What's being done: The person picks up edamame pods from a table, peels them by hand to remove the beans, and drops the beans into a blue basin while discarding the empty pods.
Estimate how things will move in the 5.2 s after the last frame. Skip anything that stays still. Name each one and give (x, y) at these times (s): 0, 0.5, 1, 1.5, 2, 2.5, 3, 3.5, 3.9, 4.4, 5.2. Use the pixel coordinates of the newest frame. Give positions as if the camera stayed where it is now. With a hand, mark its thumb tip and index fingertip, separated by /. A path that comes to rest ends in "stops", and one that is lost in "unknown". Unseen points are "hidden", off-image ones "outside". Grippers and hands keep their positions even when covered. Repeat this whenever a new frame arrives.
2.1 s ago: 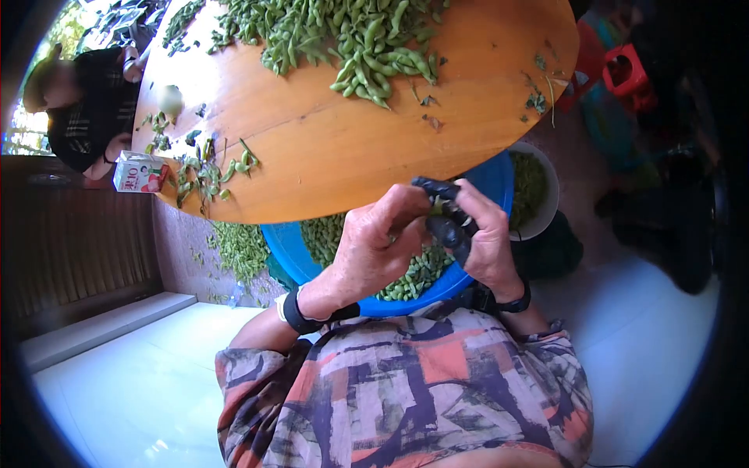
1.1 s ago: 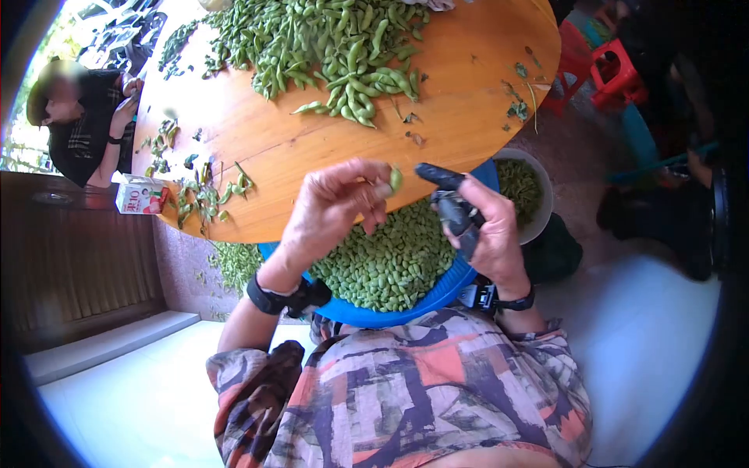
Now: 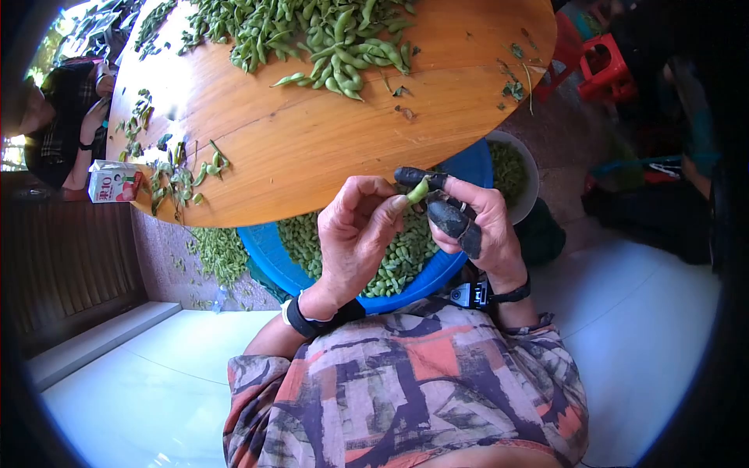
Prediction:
green edamame pod: (417, 193) (417, 193) (423, 201) (424, 214) (411, 215) (412, 216) (405, 214) (403, 206) (395, 211) (393, 212) (411, 209)
left hand: (401, 202)/(394, 193) (398, 206)/(390, 200) (407, 215)/(391, 208) (432, 225)/(424, 209) (399, 224)/(418, 203) (407, 223)/(411, 201) (401, 216)/(407, 208) (397, 212)/(401, 196) (393, 215)/(404, 195) (390, 216)/(399, 219) (400, 213)/(403, 219)
right hand: (474, 212)/(416, 201) (435, 207)/(427, 212) (443, 203)/(426, 211) (442, 232)/(438, 220) (436, 238)/(427, 222) (428, 232)/(423, 216) (412, 234)/(412, 217) (408, 231)/(410, 218) (409, 236)/(410, 218) (417, 234)/(411, 213) (424, 223)/(416, 214)

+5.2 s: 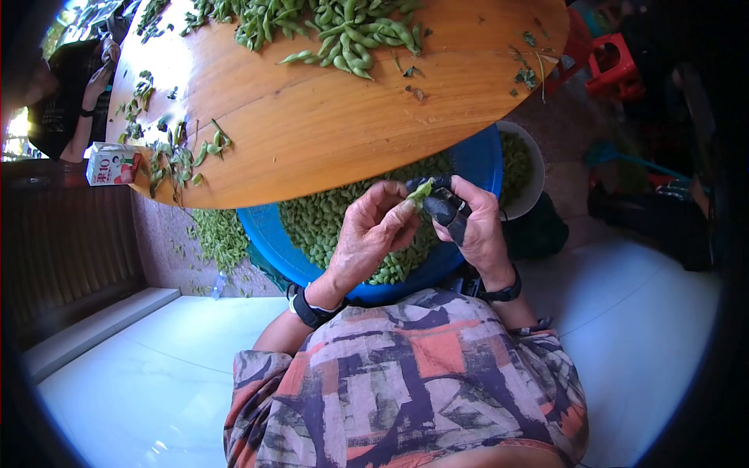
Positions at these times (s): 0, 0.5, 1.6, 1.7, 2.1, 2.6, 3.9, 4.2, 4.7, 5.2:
green edamame pod: (420, 193) (406, 200) (518, 163) (545, 155) hidden hidden hidden hidden hidden hidden
green edamame pod: (297, 57) (297, 57) (297, 57) (297, 57) (291, 48) (406, 180) (424, 198) (419, 187) (407, 194) (420, 192)
left hand: (408, 197)/(411, 203) (409, 201)/(421, 212) (413, 258)/(431, 247) (388, 230)/(412, 218) (285, 53)/(293, 43) (401, 187)/(403, 185) (422, 214)/(425, 199) (418, 195)/(415, 212) (396, 202)/(421, 194) (413, 201)/(433, 179)
right hand: (433, 209)/(425, 199) (426, 211)/(423, 193) (561, 209)/(513, 176) (553, 172)/(547, 161) (565, 180)/(566, 156) (429, 200)/(412, 169) (452, 192)/(431, 198) (447, 204)/(436, 189) (430, 218)/(431, 200) (444, 211)/(440, 186)

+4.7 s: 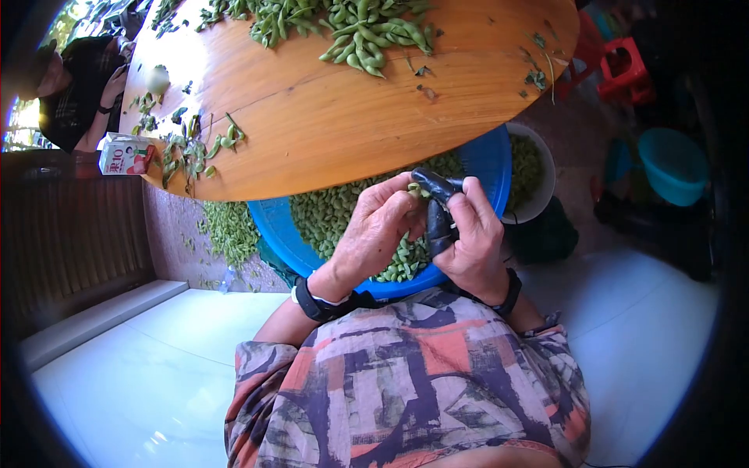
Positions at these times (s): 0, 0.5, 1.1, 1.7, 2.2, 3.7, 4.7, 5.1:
green edamame pod: hidden hidden (326, 55) (359, 93) (409, 149) (428, 191) (418, 190) (419, 196)
left hand: (406, 197)/(430, 190) (422, 198)/(442, 176) (323, 57)/(319, 52) (347, 102)/(353, 99) (400, 156)/(401, 153) (416, 192)/(408, 170) (414, 204)/(425, 178) (418, 207)/(423, 208)
right hand: (439, 214)/(440, 196) (452, 208)/(449, 183) (580, 186)/(582, 147) (442, 152)/(426, 127) (441, 158)/(414, 147) (456, 192)/(429, 192) (442, 214)/(438, 201) (437, 205)/(435, 179)

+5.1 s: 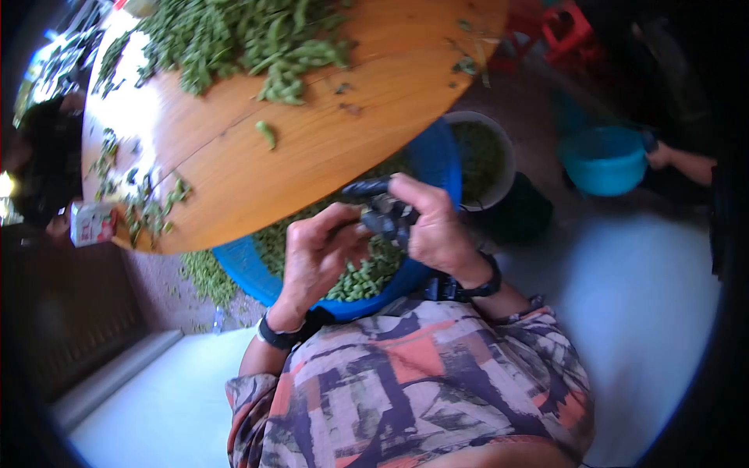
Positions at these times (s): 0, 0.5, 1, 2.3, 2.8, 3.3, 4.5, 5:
green edamame pod: (267, 133) (267, 133) (267, 133) (251, 132) (317, 177) (343, 193) (361, 221) hidden
left hand: (360, 225)/(366, 224) (365, 224)/(370, 220) (362, 222)/(380, 226) (248, 140)/(249, 135) (311, 179)/(310, 171) (334, 201)/(335, 197) (354, 234)/(356, 236) (266, 92)/(282, 78)
right hand: (377, 220)/(369, 195) (379, 228)/(373, 207) (376, 209)/(363, 192) (436, 183)/(424, 161) (368, 202)/(350, 172) (366, 210)/(341, 195) (388, 222)/(388, 216) (530, 178)/(522, 145)

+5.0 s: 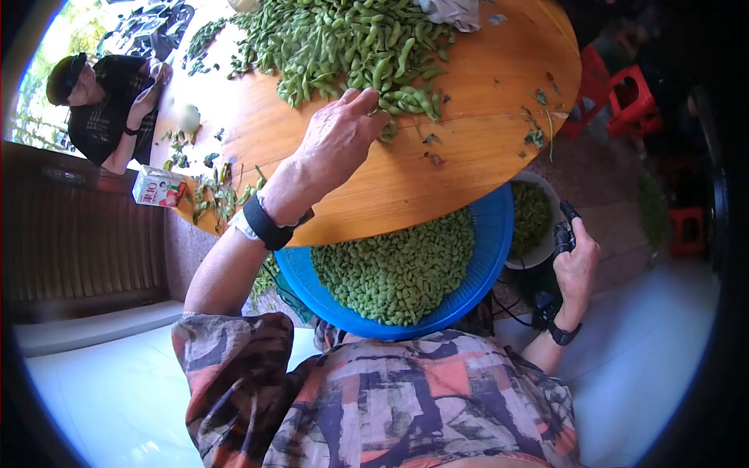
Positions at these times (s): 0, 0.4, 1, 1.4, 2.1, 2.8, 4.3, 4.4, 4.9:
green edamame pod: (383, 117) (389, 174) (414, 235) (414, 248) (421, 255) (407, 253) hidden hidden hidden
green edamame pod: hidden hidden hidden hidden hidden hidden (371, 130) (362, 131) (417, 218)
left hand: (366, 126)/(383, 117) (381, 185)/(384, 176) (413, 241)/(403, 244) (424, 255)/(421, 250) (424, 266)/(417, 270) (403, 251)/(421, 248) (354, 136)/(365, 123) (355, 135)/(362, 124) (414, 226)/(410, 218)
right hand: (569, 248)/(568, 218) (488, 234)/(475, 210) (438, 255)/(424, 228) (440, 246)/(424, 236) (436, 257)/(419, 243) (422, 268)/(419, 250) (575, 229)/(580, 208) (569, 224)/(574, 205) (442, 226)/(425, 226)

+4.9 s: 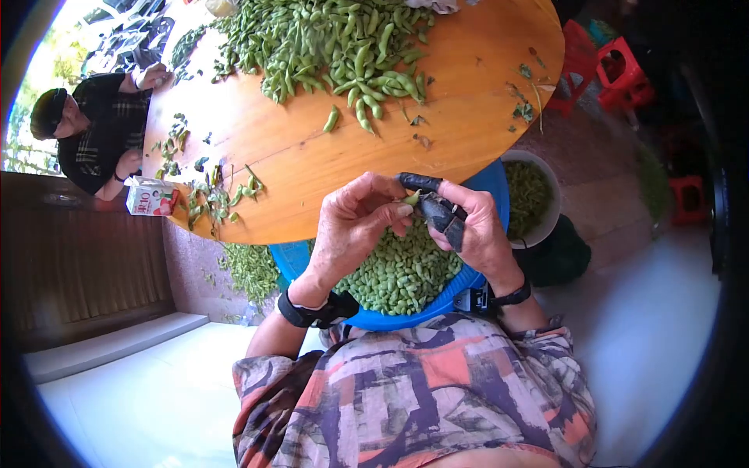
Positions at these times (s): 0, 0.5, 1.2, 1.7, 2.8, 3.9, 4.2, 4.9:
green edamame pod: (410, 200) (415, 224) (433, 250) hidden hidden hidden hidden hidden
green edamame pod: (331, 118) (331, 118) (331, 118) (331, 118) (334, 115) (426, 237) (438, 251) (423, 238)
left hand: (407, 209)/(402, 200) (409, 230)/(387, 212) (425, 254)/(426, 221) (382, 253)/(396, 247) (325, 119)/(320, 116) (420, 243)/(414, 245) (424, 246)/(425, 255) (415, 235)/(418, 255)
right hand: (436, 205)/(419, 208) (437, 218)/(419, 231) (453, 253)/(441, 254) (493, 229)/(489, 216) (568, 187)/(571, 171) (446, 247)/(434, 253) (461, 245)/(440, 246) (436, 253)/(430, 242)

